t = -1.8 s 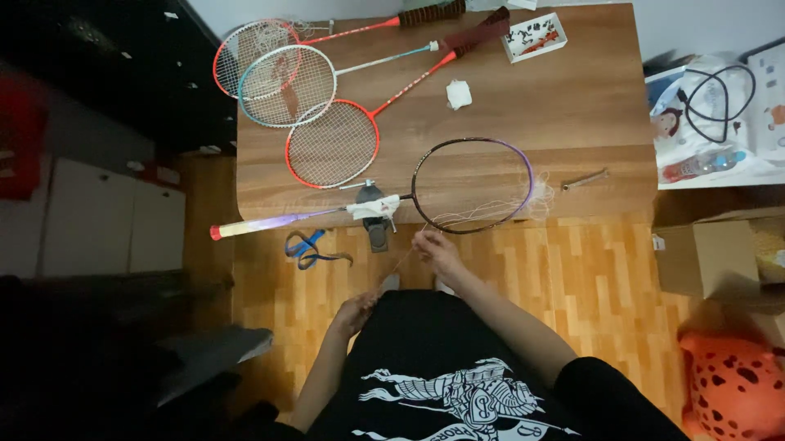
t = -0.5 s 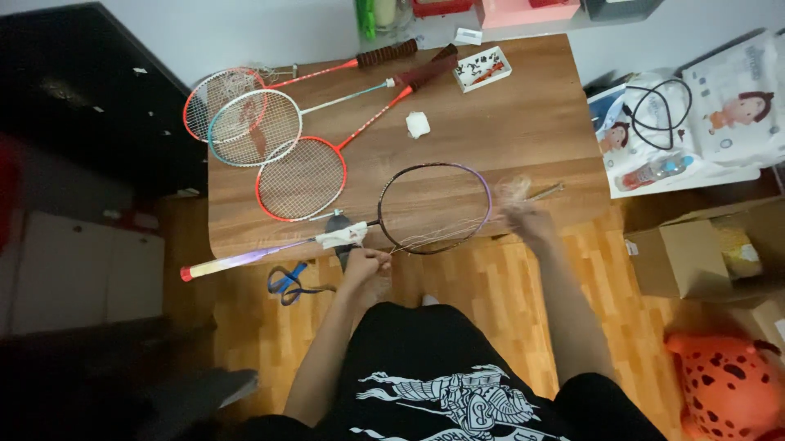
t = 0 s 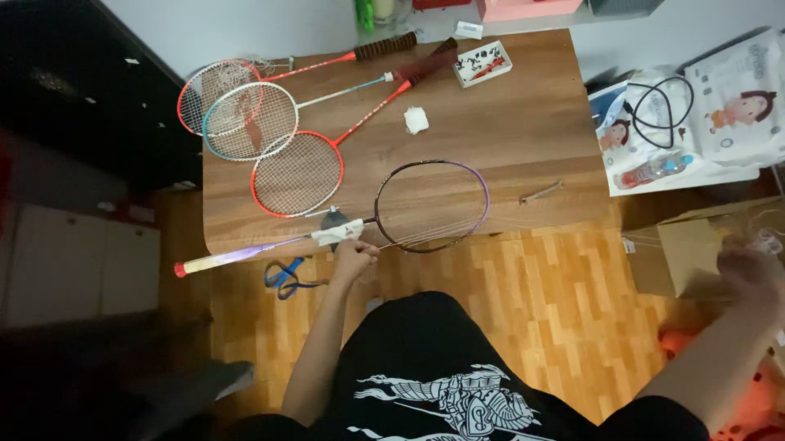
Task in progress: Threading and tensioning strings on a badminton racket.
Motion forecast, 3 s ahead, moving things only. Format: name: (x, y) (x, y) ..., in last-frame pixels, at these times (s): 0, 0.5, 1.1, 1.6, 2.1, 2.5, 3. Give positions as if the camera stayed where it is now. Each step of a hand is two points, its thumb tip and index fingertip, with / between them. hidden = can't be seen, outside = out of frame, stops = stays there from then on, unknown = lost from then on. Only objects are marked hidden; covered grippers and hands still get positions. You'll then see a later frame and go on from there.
thin white racket string: (448, 229) (447, 229) (426, 237) (415, 240) (422, 229) (423, 229) (432, 230)
left hand: (369, 253)/(375, 255) (375, 256)/(374, 250) (279, 294)/(270, 296) (301, 334)/(301, 338) (383, 270)/(387, 271) (348, 279)/(351, 280) (370, 282)/(374, 281)

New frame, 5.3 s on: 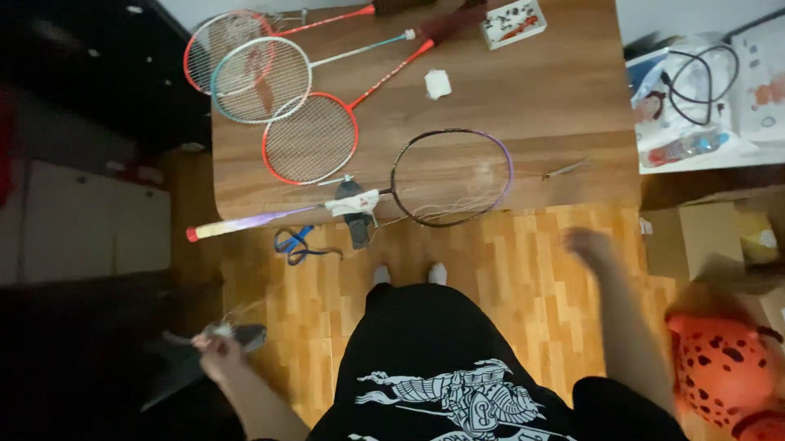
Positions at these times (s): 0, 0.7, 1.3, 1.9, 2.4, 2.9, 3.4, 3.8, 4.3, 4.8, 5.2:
thin white racket string: (423, 212) (434, 206) (444, 201) (448, 203) (445, 202) (453, 201) (437, 202) (438, 200) (433, 206) (435, 205) (444, 204)
left hand: (199, 329)/(194, 330) (324, 290)/(324, 288) (391, 247)/(396, 246) (395, 248)/(399, 247) (393, 219)/(397, 218) (390, 215)/(392, 215) (379, 211)/(382, 211) (352, 223)/(355, 222) (298, 240)/(304, 240) (251, 292)/(245, 287) (320, 294)/(321, 285)
right hand: (235, 332)/(226, 328) (395, 267)/(394, 271) (398, 260)/(400, 252) (411, 225)/(404, 230) (475, 212)/(473, 212) (576, 209)/(579, 208) (533, 188)/(519, 197) (560, 176)/(566, 181) (678, 189)/(680, 188) (442, 237)/(440, 226) (395, 242)/(391, 247)

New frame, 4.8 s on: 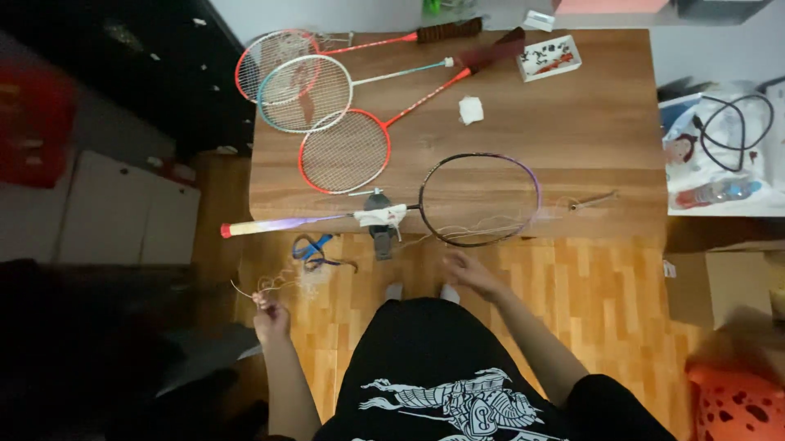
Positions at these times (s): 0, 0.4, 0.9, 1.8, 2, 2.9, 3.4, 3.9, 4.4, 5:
thin white racket string: (448, 230) (456, 231) (457, 233) (458, 226) (455, 226) (462, 226) (458, 224) (473, 220) (477, 222) (445, 226)
left hand: (261, 297)/(256, 291) (327, 306)/(329, 297) (424, 250)/(427, 251) (369, 275)/(367, 275) (402, 249)/(404, 248) (406, 235)/(408, 235) (397, 231)/(401, 231) (405, 228)/(409, 229) (402, 227)/(407, 227) (314, 281)/(318, 278)
right hand: (451, 263)/(451, 252) (405, 262)/(401, 267) (401, 309)/(398, 312) (404, 251)/(398, 255) (407, 258)/(399, 264) (517, 216)/(516, 214) (622, 226)/(616, 227) (583, 220)/(582, 221) (756, 272)/(760, 276) (599, 232)/(605, 240)

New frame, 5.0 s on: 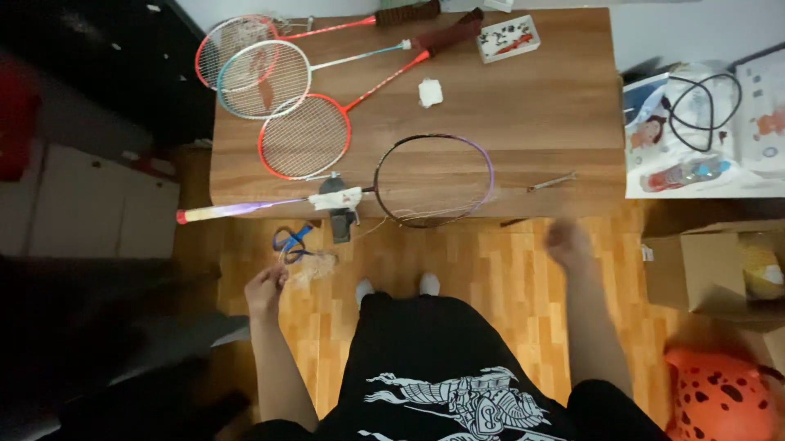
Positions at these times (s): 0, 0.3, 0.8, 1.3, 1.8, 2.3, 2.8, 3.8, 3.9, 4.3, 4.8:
thin white racket string: (411, 214) (426, 208) (425, 212) (436, 209) (441, 204) (440, 205) (433, 202) stops
left hand: (279, 269)/(283, 266) (290, 297)/(291, 297) (339, 280)/(339, 275) (383, 239)/(387, 240) (373, 234)/(380, 234) (366, 237)/(371, 237) (357, 232)/(362, 232) stops
right hand: (559, 219)/(564, 227) (406, 247)/(408, 239) (363, 271)/(360, 270) (389, 259)/(390, 263) (515, 197)/(514, 201) (556, 224)/(561, 223) (511, 184)/(495, 172) (492, 196)/(492, 197) (497, 195)/(495, 197) (496, 194)/(495, 196) (516, 203)/(517, 203)

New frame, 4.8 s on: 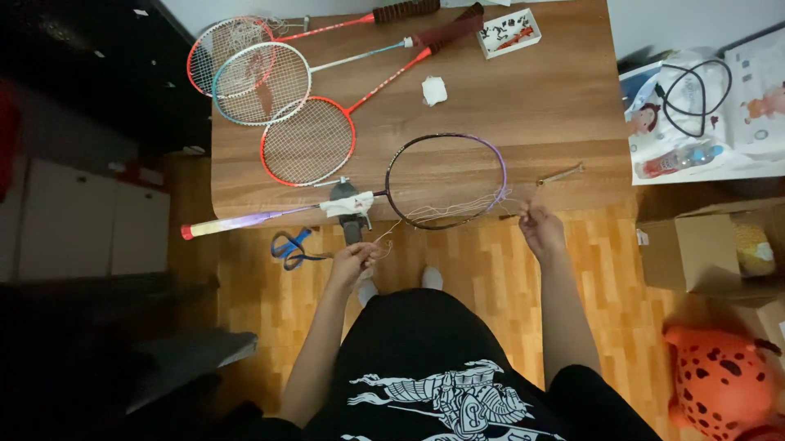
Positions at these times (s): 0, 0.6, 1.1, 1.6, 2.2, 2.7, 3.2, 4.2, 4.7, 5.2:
left hand: (370, 247)/(375, 247) (369, 246)/(374, 245) (369, 243)/(375, 243) (418, 234)/(421, 234) (495, 196)/(492, 190) (497, 196)/(497, 196) (501, 191)/(498, 194) (505, 197)/(505, 195) (506, 199)/(507, 195) (514, 197)/(509, 194)
right hand: (532, 205)/(533, 204) (562, 233)/(563, 235) (562, 237)/(560, 239) (537, 218)/(538, 219) (505, 203)/(505, 201) (507, 196)/(507, 196) (510, 196)/(510, 199) (516, 197)/(519, 197) (515, 196)/(514, 196) (513, 195)/(509, 200)

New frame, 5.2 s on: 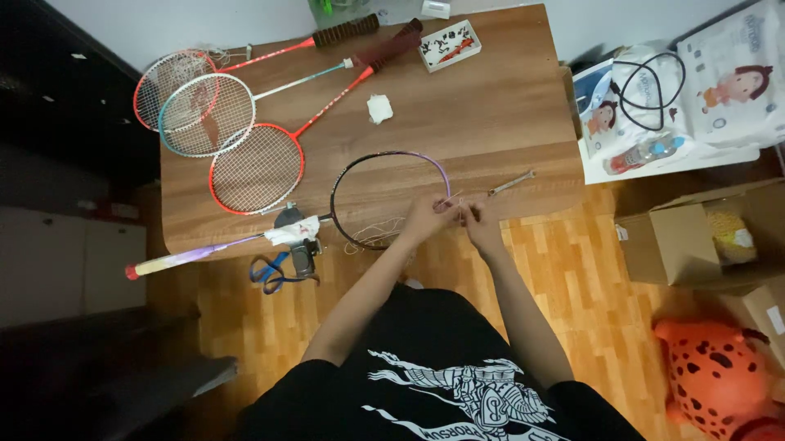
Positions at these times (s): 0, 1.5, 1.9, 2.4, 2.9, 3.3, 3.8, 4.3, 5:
thin white racket string: (389, 227) (384, 229) (382, 229) (380, 232) (380, 231) (381, 231) (417, 222) (398, 228) (399, 227)
left hand: (457, 210)/(453, 207) (452, 220)/(449, 217) (449, 216)/(446, 215) (453, 214)/(449, 210) (450, 211)/(444, 207) (448, 215)/(443, 211) (403, 212)/(405, 204) (334, 253)/(341, 255) (307, 318)/(313, 316)
right hand: (461, 206)/(458, 211) (462, 215)/(461, 221) (463, 218)/(462, 218) (461, 209)/(462, 213) (465, 203)/(464, 209) (468, 208)/(472, 207) (495, 214)/(497, 213) (451, 225)/(458, 220) (356, 246)/(354, 252)

